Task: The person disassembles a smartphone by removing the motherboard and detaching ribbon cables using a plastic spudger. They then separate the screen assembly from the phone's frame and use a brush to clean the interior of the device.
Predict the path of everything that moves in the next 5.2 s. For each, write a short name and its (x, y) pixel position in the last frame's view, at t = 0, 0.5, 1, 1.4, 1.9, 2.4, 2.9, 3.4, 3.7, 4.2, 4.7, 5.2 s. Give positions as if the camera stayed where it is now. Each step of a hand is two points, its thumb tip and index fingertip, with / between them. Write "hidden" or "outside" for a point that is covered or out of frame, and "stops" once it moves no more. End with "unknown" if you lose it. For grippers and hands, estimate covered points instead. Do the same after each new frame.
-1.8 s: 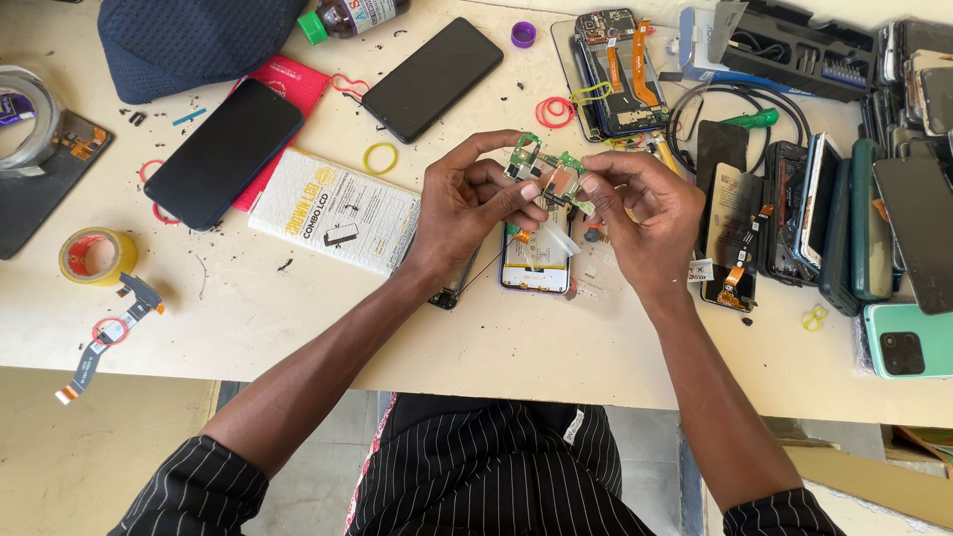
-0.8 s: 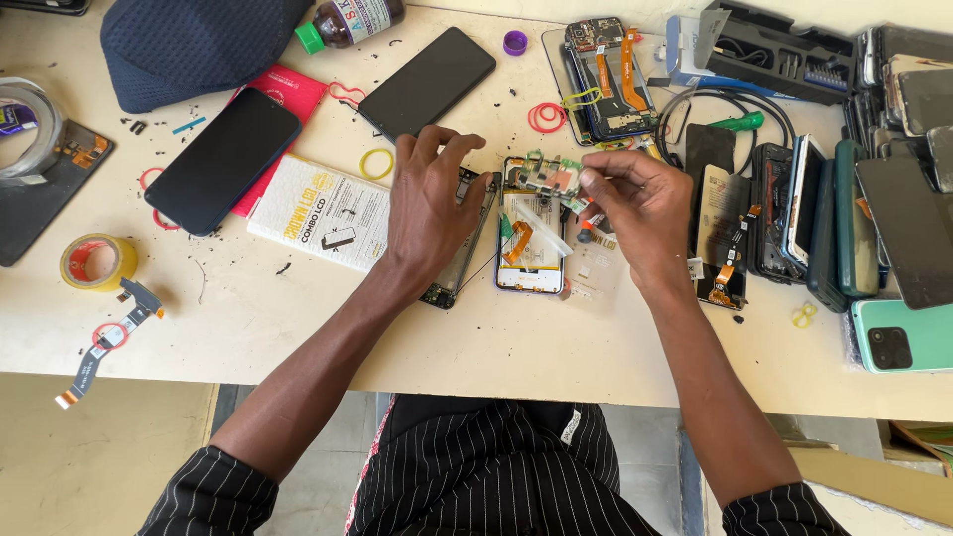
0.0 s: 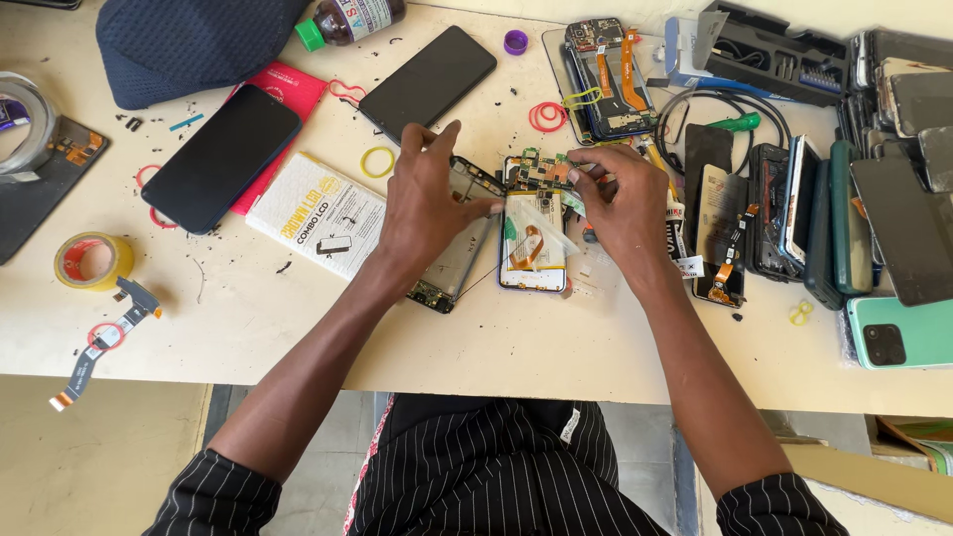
grey phone frame with orange ribbon cable: (454, 235) (497, 241) (536, 242) (525, 169) (506, 257) (509, 246) (505, 244) (506, 247) (490, 232) (483, 230) (459, 227) (457, 240)
small green charging board: (429, 298) (492, 312) (571, 305) (595, 156) (548, 190) (547, 182) (537, 180) (550, 184) (553, 179) (564, 172) (544, 177) (551, 178)
thin black antenna cable: (476, 280) hidden hidden hidden hidden hidden hidden (494, 221) (482, 228) (484, 223) (487, 219) (489, 214)
left hand: (495, 212)/(452, 129) (527, 191)/(518, 158) (514, 174)/(525, 151) (452, 151)/(469, 109) (477, 144)/(545, 169) (499, 148)/(571, 179) (501, 154)/(554, 168) (490, 143)/(553, 169) (472, 129)/(534, 156) (490, 140)/(515, 148) (460, 151)/(461, 146) (485, 151)/(493, 138)
right hand: (573, 174)/(569, 155) (567, 181)/(561, 161) (550, 203)/(549, 168) (571, 179)/(598, 102) (553, 226)/(544, 147) (558, 210)/(569, 157) (549, 203)/(557, 185) (571, 189)/(579, 166) (578, 185)/(570, 169) (589, 178)/(587, 151) (564, 184)/(561, 172) (570, 182)/(567, 169)

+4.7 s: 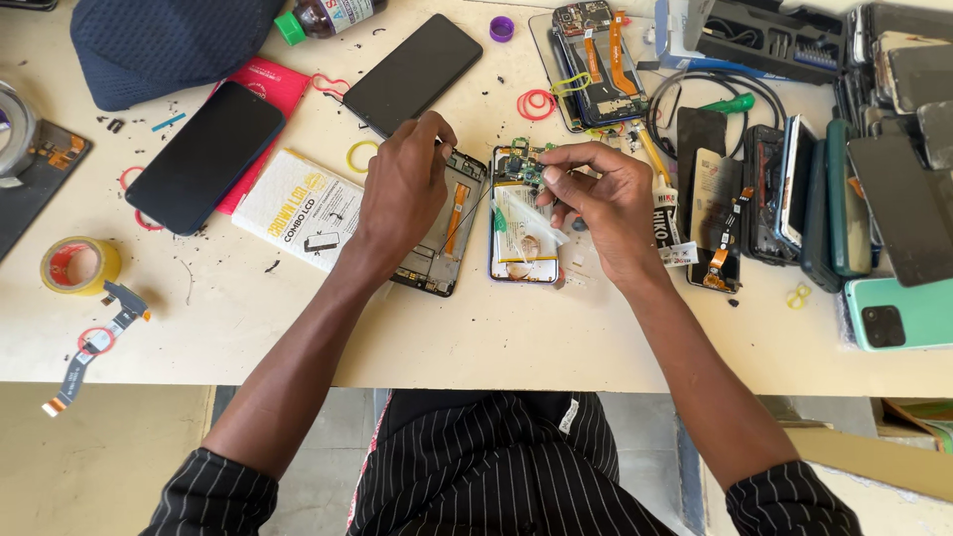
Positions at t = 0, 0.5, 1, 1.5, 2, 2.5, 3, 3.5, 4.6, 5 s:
small green charging board: (526, 170) (533, 171) (534, 185) (515, 163) (508, 159) (511, 170) (509, 179) (507, 182) (492, 164) (483, 159)
thin black antenna cable: (471, 214) (473, 209) (519, 275) hidden hidden hidden hidden hidden (592, 211) hidden
left hand: (443, 146)/(443, 140) (467, 145)/(475, 131) (511, 199)/(525, 172) (504, 197)/(500, 126) (504, 185)/(499, 163) (512, 190)/(496, 171) (519, 194)/(523, 170) (517, 192)/(521, 168) (510, 174)/(491, 155) (502, 168)/(493, 158)
right hand: (549, 177)/(546, 164) (555, 174)/(552, 161) (553, 182)/(551, 160) (527, 205)/(539, 174) (529, 205)/(531, 190) (544, 192)/(549, 184) (542, 197)/(547, 188) (527, 210)/(532, 205) (590, 158)/(592, 150) (560, 180)/(569, 162)

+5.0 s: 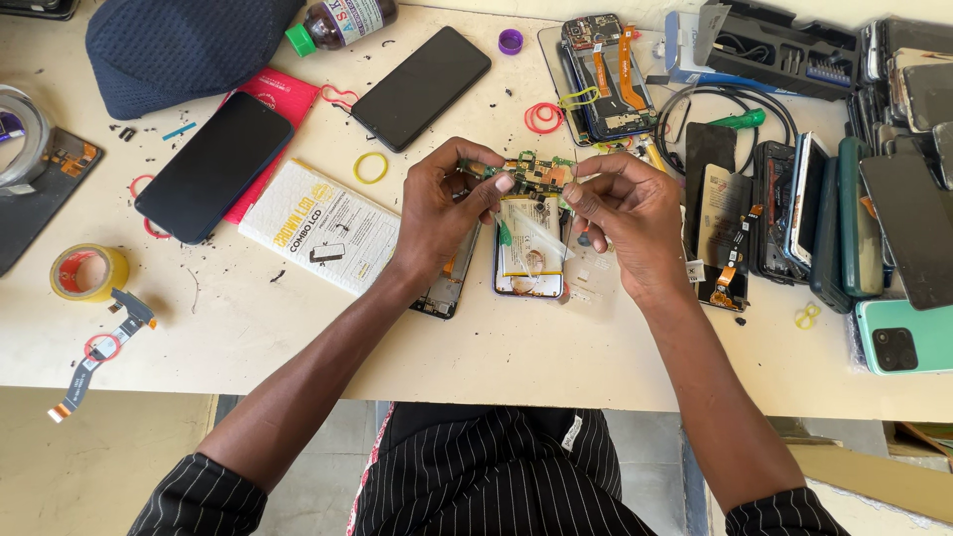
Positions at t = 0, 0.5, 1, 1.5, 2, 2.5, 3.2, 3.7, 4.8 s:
small green charging board: (488, 174) (498, 162) (520, 180) (525, 177) (522, 178) (528, 190) (539, 209) (533, 216) (532, 200)
left hand: (508, 183)/(499, 173) (505, 179)/(484, 130) (512, 189)/(516, 167) (516, 205)/(523, 159) (510, 195)/(515, 165) (527, 204)/(533, 180) (530, 210)/(544, 184) (527, 214)/(544, 193) (527, 215)/(533, 190)
right hand: (566, 196)/(576, 178) (573, 171)/(588, 159) (551, 193)/(552, 179) (554, 189)/(553, 178) (533, 214)/(548, 180) (556, 201)/(551, 169) (559, 202)/(576, 178) (558, 210)/(576, 191) (552, 201)/(569, 186)

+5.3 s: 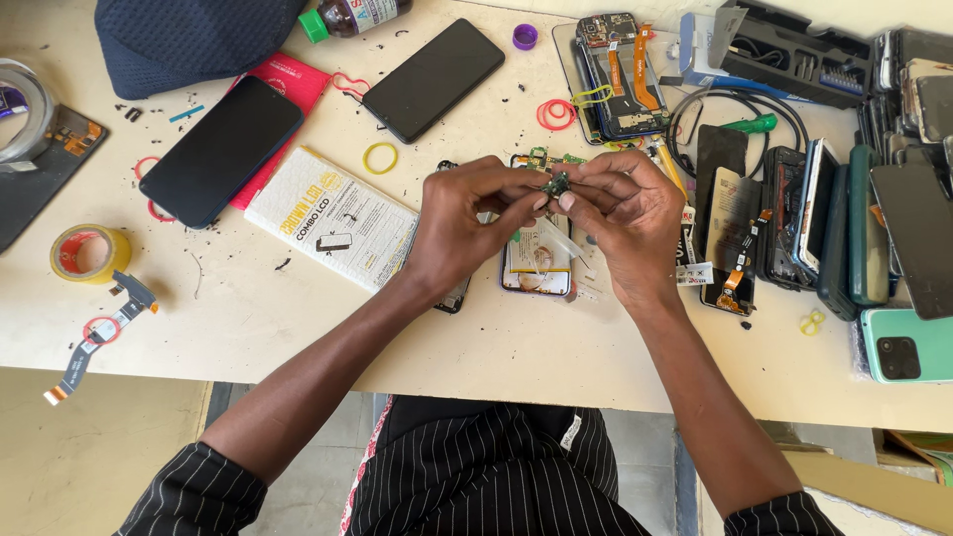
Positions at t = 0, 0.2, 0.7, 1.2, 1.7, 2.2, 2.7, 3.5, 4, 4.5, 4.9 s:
small green charging board: (552, 188) (550, 185) (546, 183) (541, 180) (543, 181) (543, 175) (534, 166) (557, 177) (566, 184) (562, 182) (544, 160)
left hand: (538, 202)/(545, 176) (535, 193)/(543, 174) (531, 187)/(540, 170) (523, 181)/(537, 172) (527, 183)/(540, 174) (526, 181)/(539, 172) (521, 180)/(530, 161) (542, 205)/(549, 170) (546, 207)/(556, 178) (537, 198)/(550, 175) (528, 182)/(534, 157)
right hand: (566, 201)/(586, 171) (569, 196)/(585, 167) (571, 193)/(589, 169) (578, 192)/(596, 172) (580, 189)/(590, 178) (585, 187)/(590, 176) (579, 192)/(590, 174) (563, 197)/(579, 168) (565, 201)/(606, 162) (568, 198)/(611, 173) (569, 197)/(590, 177)

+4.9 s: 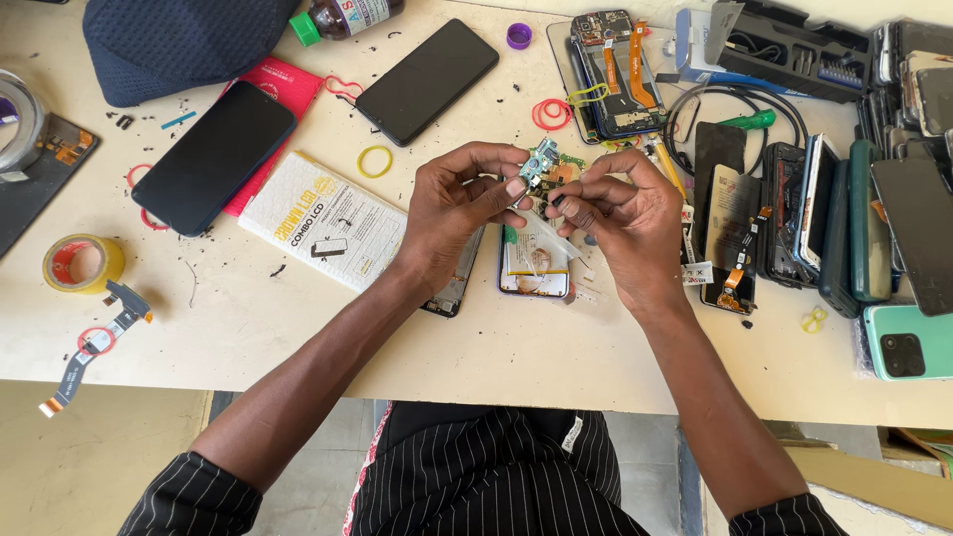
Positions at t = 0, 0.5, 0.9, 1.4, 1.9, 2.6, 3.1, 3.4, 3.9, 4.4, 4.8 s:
tiny black rubber cap: (558, 201) (559, 190) (557, 189) (556, 188) (565, 182) (576, 177) (577, 174) (573, 176) hidden hidden hidden
left hand: (521, 186)/(527, 162) (522, 187)/(525, 163) (523, 193)/(525, 163) (522, 192)/(524, 162) (522, 191)/(523, 161) (522, 191)/(523, 163) (522, 192)/(524, 163) (522, 191)/(523, 163) (522, 191)/(523, 161) (511, 169)/(533, 166) (496, 160)/(521, 164)
right hand: (564, 201)/(585, 180) (567, 197)/(582, 174) (566, 201)/(581, 173) (566, 200)/(581, 177) (573, 192)/(565, 169) (579, 187)/(577, 171) (579, 185)/(576, 170) (583, 181)/(574, 175) (564, 193)/(564, 187) (582, 178)/(568, 166) (580, 182)/(574, 160)

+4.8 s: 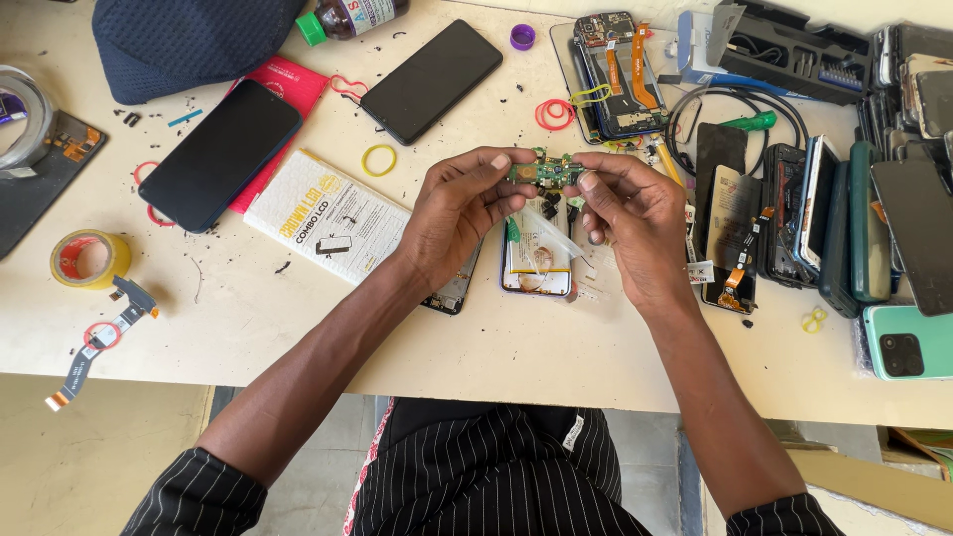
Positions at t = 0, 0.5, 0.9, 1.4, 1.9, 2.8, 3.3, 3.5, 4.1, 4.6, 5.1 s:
grey phone frame with orange ribbon cable: (453, 244) (453, 244) (453, 244) (453, 244) (453, 244) (451, 243) (461, 222) (475, 215) (550, 251) (490, 222) (493, 225)
small green charging board: (545, 174) (545, 172) (545, 173) (545, 173) (546, 173) (561, 202) (561, 206) stops
small white-handled cleaning brush: hidden hidden hidden hidden hidden hidden hidden hidden hidden (584, 206) (607, 199)
left hand: (501, 159)/(526, 162) (502, 163)/(526, 157) (503, 160)/(521, 163) (511, 181)/(512, 146) (514, 183)/(516, 146) (496, 213)/(462, 148) (484, 163)/(473, 140) (470, 142)/(466, 127) (458, 132)/(559, 184) (509, 186)/(524, 126) (478, 150)/(526, 127)
right hand: (584, 181)/(578, 159) (582, 183)/(575, 162) (581, 185)/(576, 166) (579, 194)/(576, 168) (581, 186)/(578, 161) (573, 190)/(569, 172) (570, 187)/(567, 168) (572, 187)/(556, 177) (601, 189)/(597, 153) (598, 226)/(591, 186) (641, 224)/(621, 197)

